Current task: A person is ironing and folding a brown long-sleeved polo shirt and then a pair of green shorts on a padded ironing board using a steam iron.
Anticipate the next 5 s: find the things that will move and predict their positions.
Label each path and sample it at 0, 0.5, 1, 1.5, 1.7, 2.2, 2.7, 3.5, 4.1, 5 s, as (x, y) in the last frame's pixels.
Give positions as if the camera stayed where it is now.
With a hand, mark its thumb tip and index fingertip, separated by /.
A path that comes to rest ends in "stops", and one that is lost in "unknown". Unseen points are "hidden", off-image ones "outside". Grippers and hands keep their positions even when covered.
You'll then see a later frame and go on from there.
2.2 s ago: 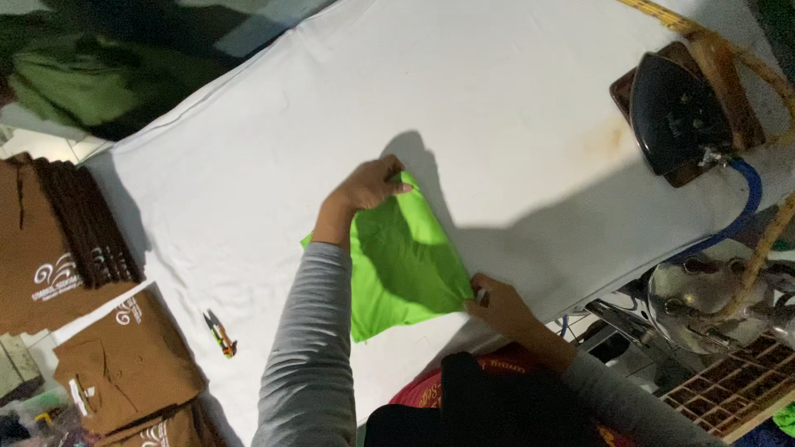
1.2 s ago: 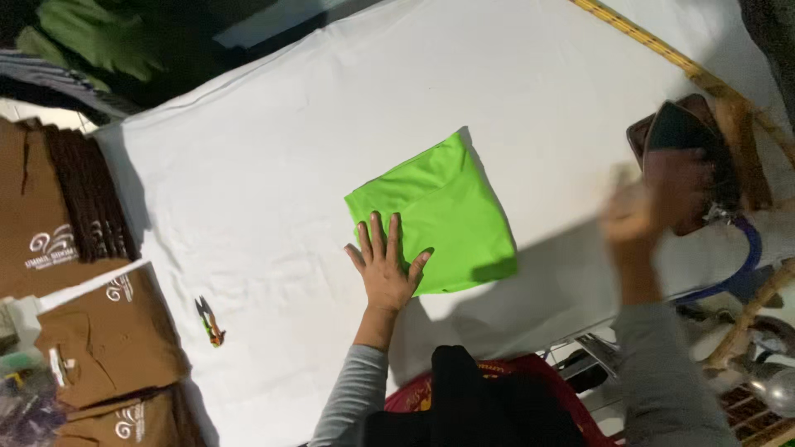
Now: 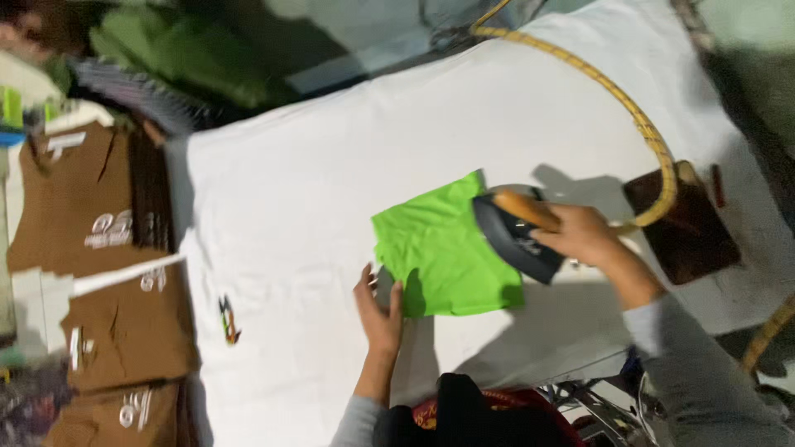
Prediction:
folded bright green shorts: (445, 251) (445, 251) (445, 251) (445, 251) (445, 251) (445, 251) (445, 251) (446, 258) outside outside
black steam iron with wooden handle: (518, 231) (454, 207) (456, 246) (568, 283) (646, 252) (697, 227) (670, 224) stops
left hand: (400, 289)/(369, 269) (402, 292)/(372, 274) (404, 308)/(378, 286) (401, 310)/(375, 286) (399, 310)/(375, 287) (396, 311)/(373, 287) (396, 312)/(374, 289) (421, 309)/(397, 305) outside outside
right hand: (535, 239)/(540, 216) (468, 205)/(470, 193) (476, 259)/(477, 246) (590, 304)/(600, 299) (665, 271)/(677, 272) (726, 202)/(725, 250) (718, 174)/(743, 213) (391, 240)/(382, 219) outside/(259, 429) outside

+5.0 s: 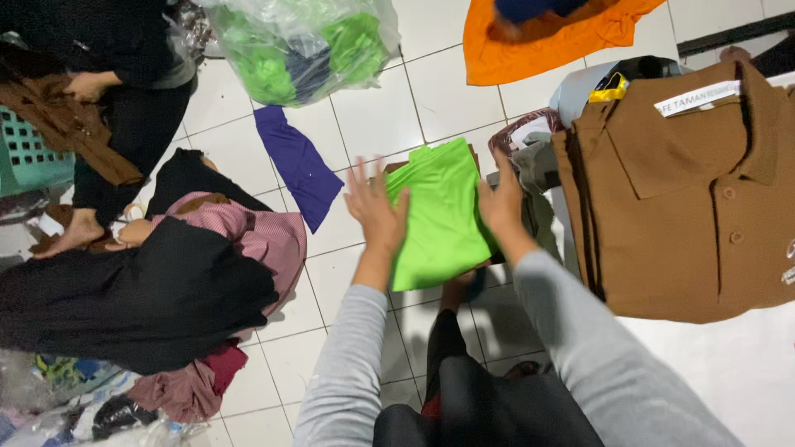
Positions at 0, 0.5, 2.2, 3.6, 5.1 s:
left hand: (408, 198)/(380, 166) (460, 197)/(449, 165) outside outside outside
right hand: (479, 193)/(496, 160) (479, 342)/(487, 323) outside outside outside

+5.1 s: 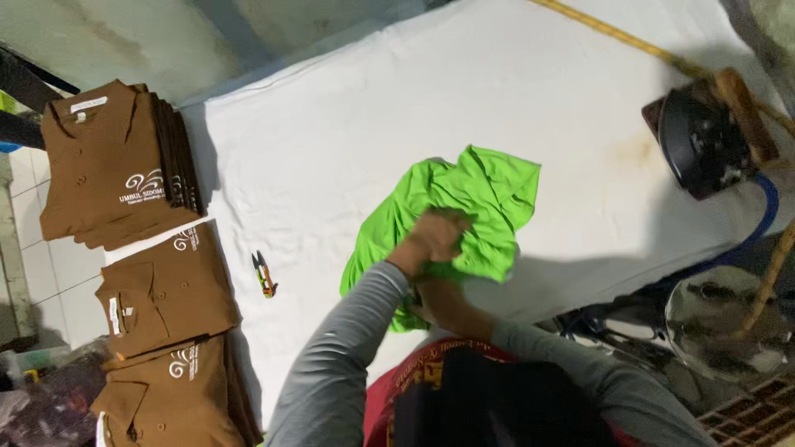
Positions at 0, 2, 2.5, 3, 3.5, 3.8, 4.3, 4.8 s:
bright green shorts with white drawstring: (441, 230) (644, 89) (536, 82) (684, 87) (450, 184) (446, 185) (445, 184) (450, 175)
left hand: (464, 257)/(463, 229) (424, 104)/(332, 58) unknown

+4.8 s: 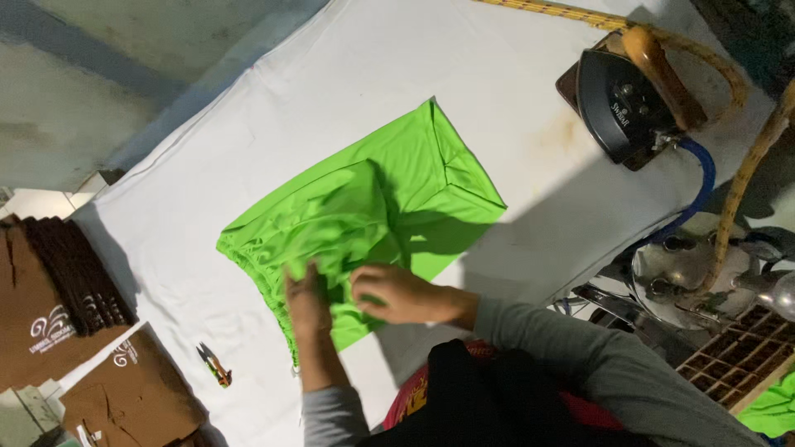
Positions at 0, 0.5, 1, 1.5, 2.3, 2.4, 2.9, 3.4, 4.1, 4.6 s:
bright green shorts with white drawstring: (360, 223) (365, 222) (377, 204) (411, 206) (405, 215) (405, 213) (413, 212) (417, 209) (419, 213) (428, 206)
left hand: (321, 278)/(308, 263) (365, 176)/(358, 157) (398, 106)/(395, 104) (481, 107)/(479, 104) (294, 194)/(281, 191) (289, 200)/(272, 187) (320, 219)/(314, 211) (328, 187)/(325, 180) (439, 121)/(437, 113) (433, 182)/(448, 153)
right hand: (365, 304)/(359, 297) (480, 213)/(485, 199) (486, 225)/(489, 206) (552, 232)/(560, 223) (459, 145)/(471, 104) (457, 149)/(468, 109) (333, 270)/(328, 271) (330, 266)/(324, 263) (535, 254)/(543, 228) (483, 281)/(483, 273)

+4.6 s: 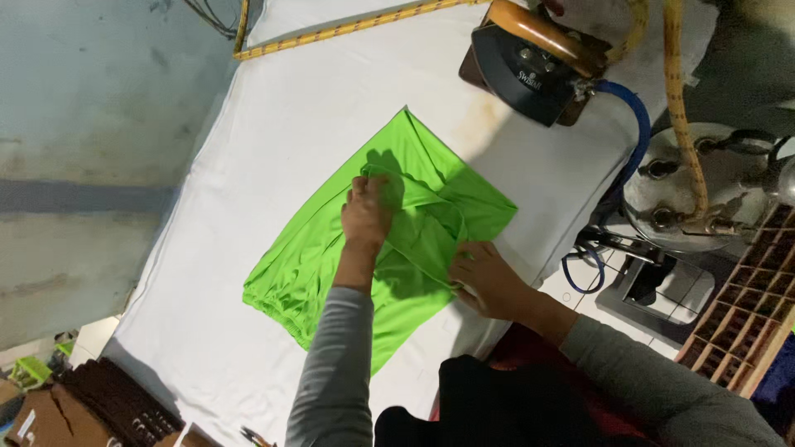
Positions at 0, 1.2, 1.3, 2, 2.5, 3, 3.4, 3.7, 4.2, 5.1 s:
bright green shorts with white drawstring: (383, 242) (365, 254) (369, 262) (378, 253) (381, 255) (380, 254) (365, 261) (345, 275) (354, 268) (355, 253)
left hand: (382, 216)/(384, 185) (332, 267)/(311, 250) (291, 315)/(263, 311) (278, 320)/(238, 311) (268, 322)/(255, 313) (260, 302)/(239, 311) (308, 399)/(294, 387) (343, 399)/(315, 390) (295, 372)/(289, 353) (291, 367)/(272, 355)
right hand: (460, 294)/(455, 288) (465, 198)/(462, 193) (432, 171)/(425, 169) (411, 137)/(398, 138) (410, 132)/(405, 129) (404, 127)/(390, 126) (409, 167)/(389, 155) (359, 354)/(339, 350) (323, 305)/(318, 298) (343, 246)/(343, 245)

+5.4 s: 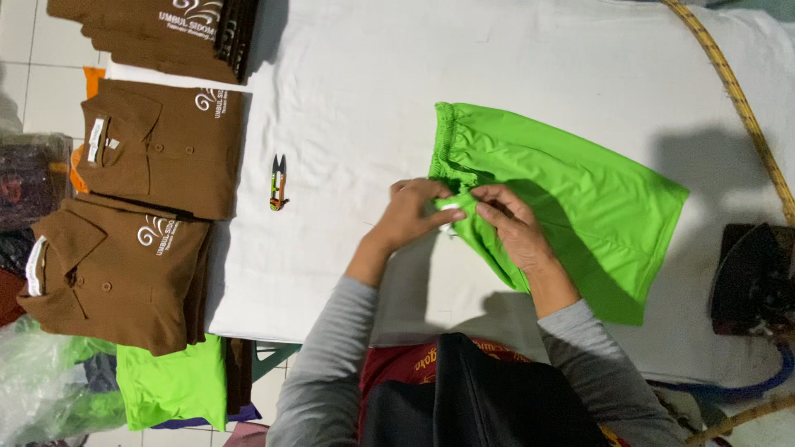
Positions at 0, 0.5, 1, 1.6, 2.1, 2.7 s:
bright green shorts with white drawstring: (559, 209) (555, 217) (556, 216) (555, 218) (551, 224) (562, 219)
left hand: (463, 223)/(452, 205) (421, 233)/(425, 222) (422, 232)/(426, 223) (404, 228)/(410, 223) (408, 236)/(396, 224) (441, 220)/(433, 193)
right hand: (479, 213)/(480, 196) (428, 237)/(442, 209) (432, 242)/(451, 208) (434, 240)/(429, 228) (426, 244)/(420, 236) (585, 267)/(582, 257)

